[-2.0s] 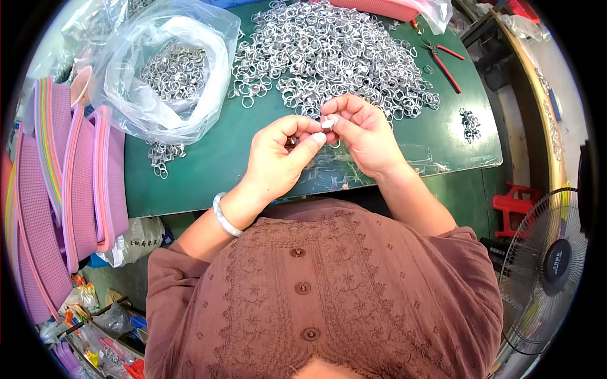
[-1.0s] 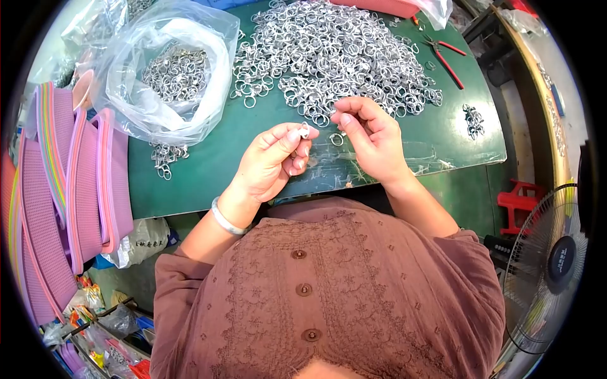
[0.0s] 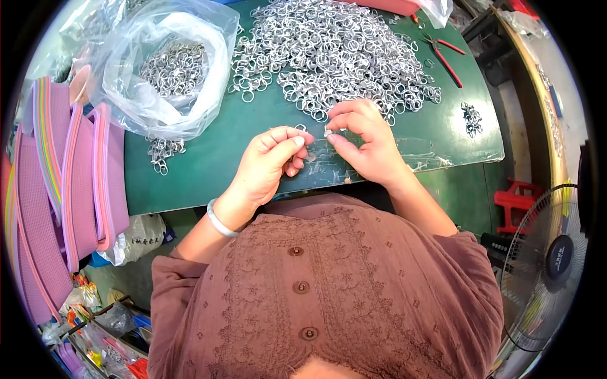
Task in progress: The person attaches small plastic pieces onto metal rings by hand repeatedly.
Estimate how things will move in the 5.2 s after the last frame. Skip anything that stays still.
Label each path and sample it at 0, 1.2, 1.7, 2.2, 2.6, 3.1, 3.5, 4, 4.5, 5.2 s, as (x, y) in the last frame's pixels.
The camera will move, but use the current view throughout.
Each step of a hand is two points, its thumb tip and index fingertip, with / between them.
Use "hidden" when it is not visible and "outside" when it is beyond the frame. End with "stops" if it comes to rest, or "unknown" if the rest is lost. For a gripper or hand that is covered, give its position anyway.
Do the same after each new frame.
silver metal ring: (329, 133) (318, 136) (305, 134) (269, 144) hidden hidden hidden hidden hidden hidden
left hand: (300, 138)/(308, 141) (306, 135)/(312, 142) (293, 135)/(308, 134) (256, 132)/(280, 125) (280, 137)/(285, 137) (293, 135)/(299, 138) (292, 136)/(301, 138) (288, 136)/(298, 137) (297, 132)/(304, 135) (284, 130)/(301, 133)
right hand: (335, 138)/(334, 127) (323, 148)/(322, 127) (322, 150)/(320, 125) (315, 140)/(311, 125) (308, 133)/(304, 131) (307, 135)/(301, 123) (308, 141)/(301, 127) (309, 143)/(307, 127) (310, 145)/(305, 126) (326, 133)/(320, 113)

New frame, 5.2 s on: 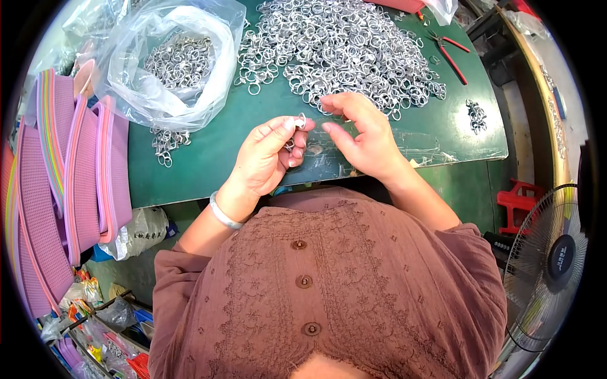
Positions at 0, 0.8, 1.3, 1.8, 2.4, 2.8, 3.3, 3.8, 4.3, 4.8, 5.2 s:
silver metal ring: (325, 108) (327, 109) (314, 118) (316, 118) (307, 120) (294, 131) hidden hidden hidden hidden hidden
silver metal ring: hidden hidden hidden hidden (328, 109) (328, 109) (323, 108) (312, 119) stops
left hand: (291, 121)/(308, 124) (292, 126)/(305, 127) (308, 121)/(313, 122) (302, 119)/(310, 124) (299, 121)/(311, 120) (289, 125)/(304, 120) (299, 129)/(309, 130) (308, 131)/(312, 133) (306, 133)/(307, 131) (308, 137)/(309, 133) (311, 140)/(309, 136)
right hand: (333, 125)/(327, 104) (335, 109)/(332, 106) (322, 123)/(316, 113) (323, 126)/(319, 106) (332, 119)/(329, 98) (340, 104)/(335, 98) (329, 107)/(328, 101) (324, 120)/(321, 99) (328, 127)/(315, 106) (329, 130)/(320, 114) (330, 129)/(323, 117)

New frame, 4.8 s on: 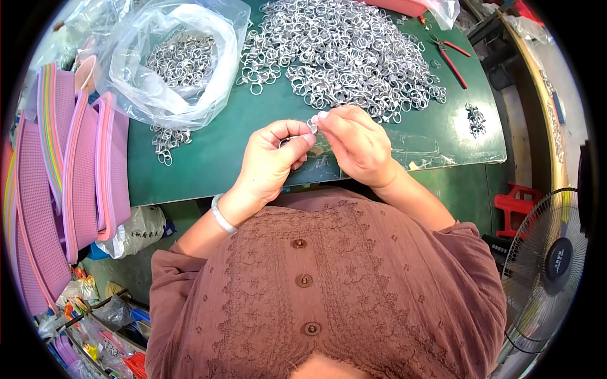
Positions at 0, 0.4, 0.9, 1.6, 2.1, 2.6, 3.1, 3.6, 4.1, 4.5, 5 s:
left hand: (311, 138)/(311, 134) (313, 141)/(312, 137) (309, 135)/(310, 133) (306, 130)/(314, 131) (301, 128)/(311, 122) (301, 129)/(311, 124) (301, 129)/(311, 135) (305, 133)/(310, 138) (165, 55)/(169, 53) (202, 67)/(196, 59) (317, 136)/(325, 134)
right hand: (332, 131)/(323, 115) (332, 130)/(326, 118) (324, 133)/(324, 98) (323, 136)/(318, 105) (326, 137)/(323, 105) (321, 139)/(317, 109) (321, 138)/(315, 106) (322, 138)/(316, 104) (375, 109)/(375, 90) (364, 125)/(356, 118) (344, 118)/(341, 115)

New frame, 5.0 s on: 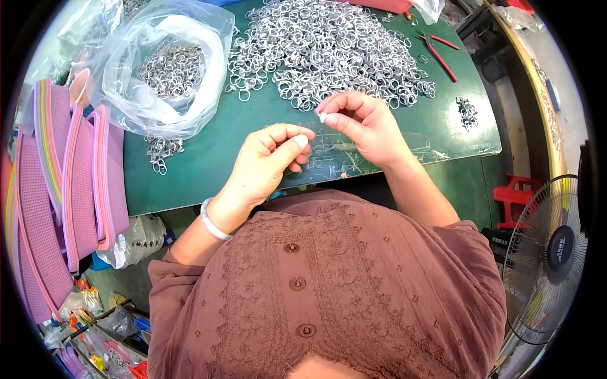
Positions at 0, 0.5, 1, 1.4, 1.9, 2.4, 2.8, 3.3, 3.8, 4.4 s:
silver metal ring: (323, 117) (307, 128) (303, 128) (298, 124) (291, 128) (277, 145) hidden hidden hidden hidden
silver metal ring: hidden hidden hidden hidden hidden hidden (320, 112) (313, 122) (302, 120) (293, 126)
left hand: (302, 139)/(311, 136) (299, 135)/(304, 135) (294, 133)/(301, 134) (289, 127)/(301, 126) (282, 128)/(297, 123) (274, 124)/(294, 126) (293, 129)/(303, 126) (302, 128)/(307, 125) (290, 120)/(298, 118) (283, 122)/(296, 121)
right hand: (328, 119)/(325, 116) (314, 132)/(307, 126) (311, 135)/(307, 122) (314, 135)/(314, 108) (337, 120)/(334, 104) (336, 109)/(333, 102) (326, 101)/(323, 102) (317, 115)/(311, 111) (320, 113)/(317, 103) (342, 106)/(335, 98)

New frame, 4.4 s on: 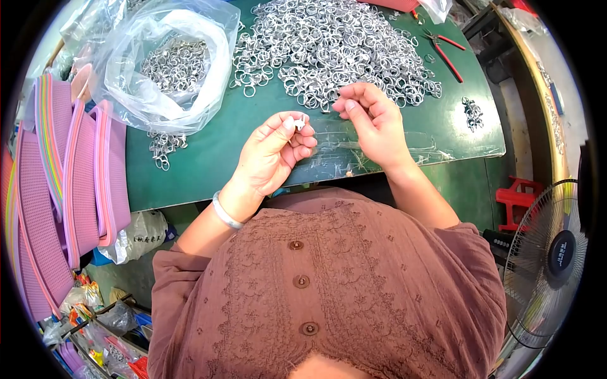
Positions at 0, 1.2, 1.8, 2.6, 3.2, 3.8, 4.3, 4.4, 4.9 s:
silver metal ring: (300, 123) hidden hidden (289, 147) (288, 146) hidden hidden hidden hidden
silver metal ring: hidden (314, 120) (313, 123) (301, 117) (291, 130) hidden hidden hidden hidden
silver metal ring: hidden hidden hidden hidden hidden (321, 104) (312, 120) stops
left hand: (289, 119)/(303, 118) (307, 122)/(311, 126) (303, 120)/(308, 127) (290, 119)/(304, 120) (289, 121)/(303, 118) (298, 123)/(306, 121) stops
right hand: (349, 104)/(343, 96) (324, 123)/(319, 122) (317, 130)/(313, 125) (340, 114)/(340, 101) (348, 106)/(345, 103) (330, 106)/(329, 104) (319, 126)/(315, 110) (320, 130)/(316, 113) (318, 131)/(314, 116)

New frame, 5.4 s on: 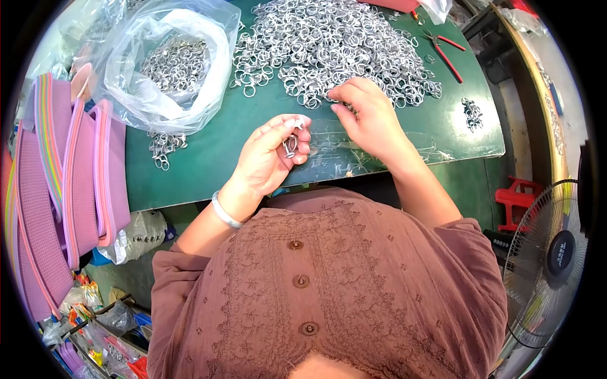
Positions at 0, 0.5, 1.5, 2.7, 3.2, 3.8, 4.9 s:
silver metal ring: (300, 123) (292, 139) (298, 145) hidden hidden hidden hidden
silver metal ring: hidden hidden (332, 117) (309, 131) (204, 144) hidden hidden
left hand: (289, 120)/(304, 122) (277, 121)/(302, 115) (285, 122)/(307, 115) (307, 134)/(307, 135) (204, 148)/(205, 150) (142, 184)/(143, 184) (206, 234)/(208, 236)
right hand: (336, 108)/(335, 97) (325, 103)/(325, 101) (329, 129)/(322, 122) (313, 125)/(311, 129) (312, 127)/(311, 132) (311, 125)/(310, 124) (305, 133)/(303, 128)

